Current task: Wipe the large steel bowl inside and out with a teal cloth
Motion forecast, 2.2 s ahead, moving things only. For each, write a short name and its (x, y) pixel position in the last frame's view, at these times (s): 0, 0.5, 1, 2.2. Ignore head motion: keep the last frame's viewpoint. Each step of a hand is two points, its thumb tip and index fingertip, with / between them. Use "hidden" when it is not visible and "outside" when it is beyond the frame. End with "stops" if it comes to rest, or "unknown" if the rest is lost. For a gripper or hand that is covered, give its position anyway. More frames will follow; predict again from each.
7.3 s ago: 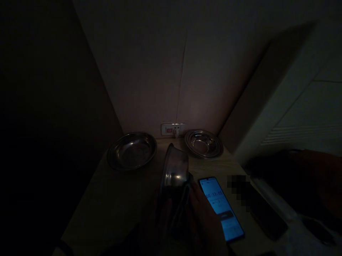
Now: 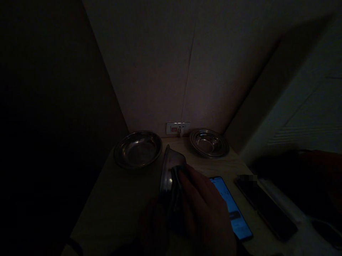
teal cloth: (176, 192) (175, 199) (180, 204) (181, 202)
right hand: (187, 195)/(179, 176) (188, 202)/(178, 182) (194, 205)/(181, 187) (183, 221)/(176, 201)

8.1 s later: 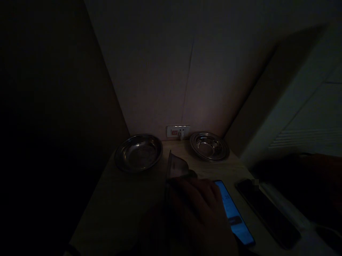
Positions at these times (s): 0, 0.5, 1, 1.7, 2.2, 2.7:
teal cloth: (181, 188) (187, 188) (180, 196) (183, 191) (181, 191) (177, 192)
right hand: (179, 203)/(169, 189) (175, 208)/(164, 200) (178, 211)/(173, 193) (183, 203)/(186, 184) (184, 197)/(183, 175) (187, 199)/(177, 180)

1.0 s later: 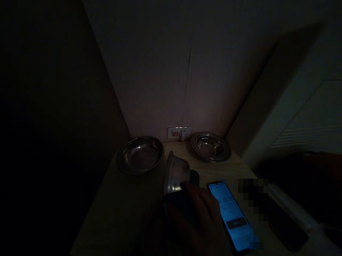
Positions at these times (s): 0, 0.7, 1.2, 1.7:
left hand: (160, 203)/(158, 192) (160, 187)/(156, 181) (179, 207)/(177, 197) unknown
right hand: (181, 215)/(175, 196) (186, 207)/(189, 187) (187, 201)/(185, 178) (189, 202)/(179, 183)

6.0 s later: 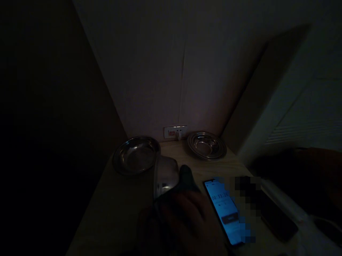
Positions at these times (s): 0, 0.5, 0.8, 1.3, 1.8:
teal cloth: (181, 189) (179, 202) (177, 200) (173, 197) (171, 198)
right hand: (168, 212)/(161, 199) (183, 218)/(176, 199) (184, 215)/(174, 200) (179, 203)/(174, 183) (179, 201)/(172, 184)

